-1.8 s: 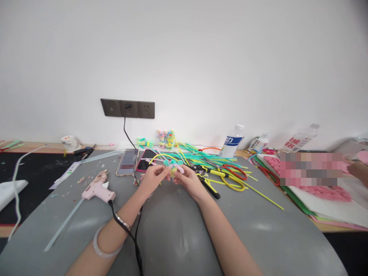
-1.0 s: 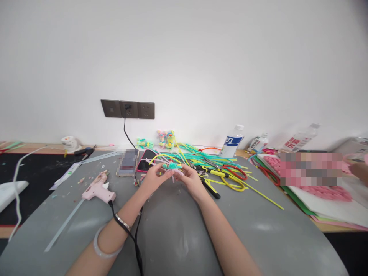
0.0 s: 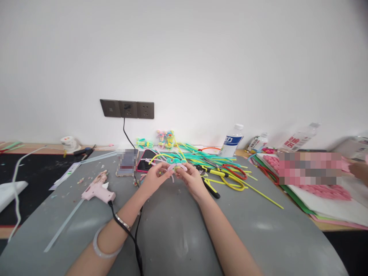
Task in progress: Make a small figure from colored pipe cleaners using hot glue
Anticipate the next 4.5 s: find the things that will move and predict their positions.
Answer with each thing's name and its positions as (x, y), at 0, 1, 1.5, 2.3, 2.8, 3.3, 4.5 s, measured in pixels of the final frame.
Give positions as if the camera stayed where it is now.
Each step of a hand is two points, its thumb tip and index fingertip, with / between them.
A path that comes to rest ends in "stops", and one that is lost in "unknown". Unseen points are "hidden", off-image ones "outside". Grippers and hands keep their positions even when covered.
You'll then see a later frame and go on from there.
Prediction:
green, yellow and pink pipe cleaner figure: (175, 168) (175, 168) (181, 164) (186, 162) (187, 162) (180, 167) (175, 168)
left hand: (174, 171)/(172, 171) (172, 168)/(172, 179) (153, 156)/(161, 164) (144, 153)/(156, 154) (156, 157)/(161, 153) (153, 156)/(166, 156) (158, 157)/(163, 153)
right hand: (177, 169)/(177, 168) (174, 172)/(174, 170) (180, 166)/(180, 164) (185, 163)/(186, 162) (186, 163)/(186, 161) (179, 167)/(176, 165) (175, 169)/(170, 166)

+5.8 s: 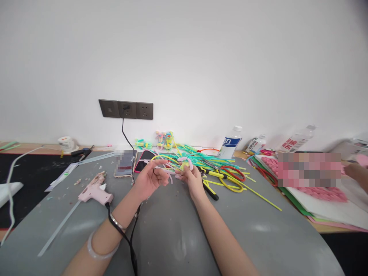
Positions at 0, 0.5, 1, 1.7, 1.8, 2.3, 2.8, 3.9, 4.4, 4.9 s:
green, yellow and pink pipe cleaner figure: (185, 164) (197, 161) (176, 168) (174, 163) (174, 163) (167, 161) (170, 163) (168, 163) (155, 155) (154, 153)
left hand: (154, 159)/(166, 163) (144, 155)/(149, 152) (174, 175)/(172, 167) (172, 172)/(176, 170) (171, 172)/(176, 171) (171, 170)/(174, 171) (173, 171)/(174, 175) (172, 170)/(173, 173) (158, 162)/(162, 164) (156, 160)/(160, 163)
right hand: (184, 164)/(186, 165) (195, 161)/(196, 165) (177, 169)/(178, 168) (174, 171)/(178, 172) (173, 171)/(178, 172) (177, 168)/(177, 173) (177, 167)/(175, 169) (179, 167)/(179, 173) (198, 161)/(196, 171) (184, 166)/(182, 173)

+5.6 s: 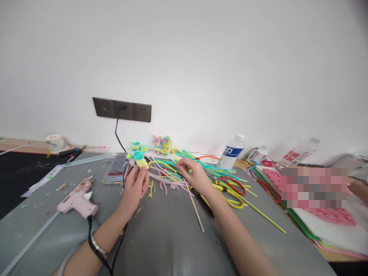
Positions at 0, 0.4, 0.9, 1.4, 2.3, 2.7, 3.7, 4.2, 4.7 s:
green, yellow and pink pipe cleaner figure: (140, 159) (149, 161) (161, 174) (166, 188) (165, 195) stops
black and yellow pliers: (205, 205) (205, 205) (205, 205) (205, 205) (205, 205) (205, 205) (226, 182) (184, 192) (183, 195)
left hand: (146, 167)/(151, 169) (152, 169)/(153, 178) (164, 179)/(162, 188) (169, 193)/(165, 201) (167, 186)/(165, 191) (165, 183)/(163, 185) (164, 179)/(163, 181) (164, 180)/(165, 180) (165, 182)/(166, 186)
right hand: (178, 167)/(176, 170) (161, 188)/(161, 189) (171, 178)/(169, 175) (184, 168)/(185, 169) (169, 181)/(168, 183) (211, 174)/(211, 171) (225, 190)/(222, 177) (188, 200)/(186, 185) (188, 204)/(184, 189)

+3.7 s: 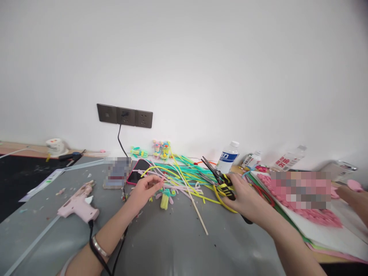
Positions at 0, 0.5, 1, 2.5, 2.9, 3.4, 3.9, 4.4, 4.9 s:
black and yellow pliers: (223, 185) (185, 193) (184, 196) (183, 200) (184, 200) (184, 200) (182, 201) (183, 201) (192, 199)
left hand: (165, 183)/(163, 185) (165, 183)/(166, 184) (166, 185)/(168, 189) (165, 187)/(167, 191) (165, 187)/(167, 192) (164, 187)/(166, 191) (163, 186)/(161, 192) (164, 187)/(161, 193) (161, 181)/(162, 185)
right hand: (223, 194)/(220, 181) (188, 204)/(185, 189) (188, 208)/(184, 192) (187, 212)/(184, 199) (188, 212)/(183, 200) (188, 213)/(184, 198) (185, 211)/(184, 200) (185, 210)/(183, 201) (191, 207)/(190, 199)

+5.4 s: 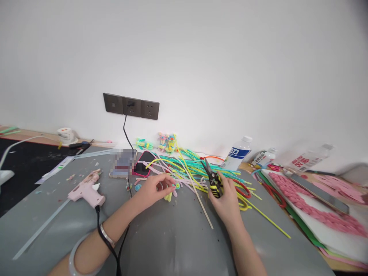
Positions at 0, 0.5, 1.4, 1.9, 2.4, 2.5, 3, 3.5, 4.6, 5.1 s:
black and yellow pliers: (214, 182) (205, 186) (208, 206) stops
pink hot glue gun: (86, 192) (86, 192) (86, 192) (86, 192) (86, 192) (86, 192) (86, 192) (86, 192) (81, 189) (81, 176)
left hand: (175, 187)/(174, 188) (177, 192)/(174, 194) (156, 165)/(158, 167) (152, 161)/(154, 163) (153, 162)/(155, 165) (153, 162)/(155, 164) (153, 162)/(155, 165) (155, 164)/(158, 167) (159, 167)/(160, 173) (163, 170)/(164, 176)
right hand: (211, 188)/(216, 171) (200, 186)/(198, 181) (176, 166)/(171, 169) (168, 163)/(167, 164) (171, 162)/(168, 163) (169, 163)/(167, 163) (166, 159)/(166, 160) (183, 206)/(182, 209) (91, 194)/(92, 182) (84, 189)/(97, 177)

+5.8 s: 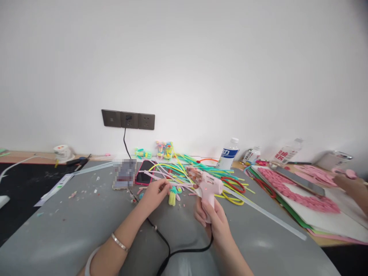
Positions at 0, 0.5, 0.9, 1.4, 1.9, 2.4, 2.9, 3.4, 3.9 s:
pink hot glue gun: (208, 188) (201, 206) (203, 206) (201, 206) (201, 206) (201, 206) (197, 206) stops
left hand: (171, 185)/(171, 191) (165, 182)/(166, 189) (167, 185)/(167, 191) (167, 185)/(167, 192) (164, 185)/(166, 190) (162, 185)/(163, 188) (162, 185)/(163, 189) stops
right hand: (203, 197)/(197, 199) (202, 215)/(194, 218) (203, 213)/(195, 216) (202, 214)/(194, 218) (201, 214)/(194, 219) (202, 214)/(194, 219) (199, 213)/(192, 219) stops

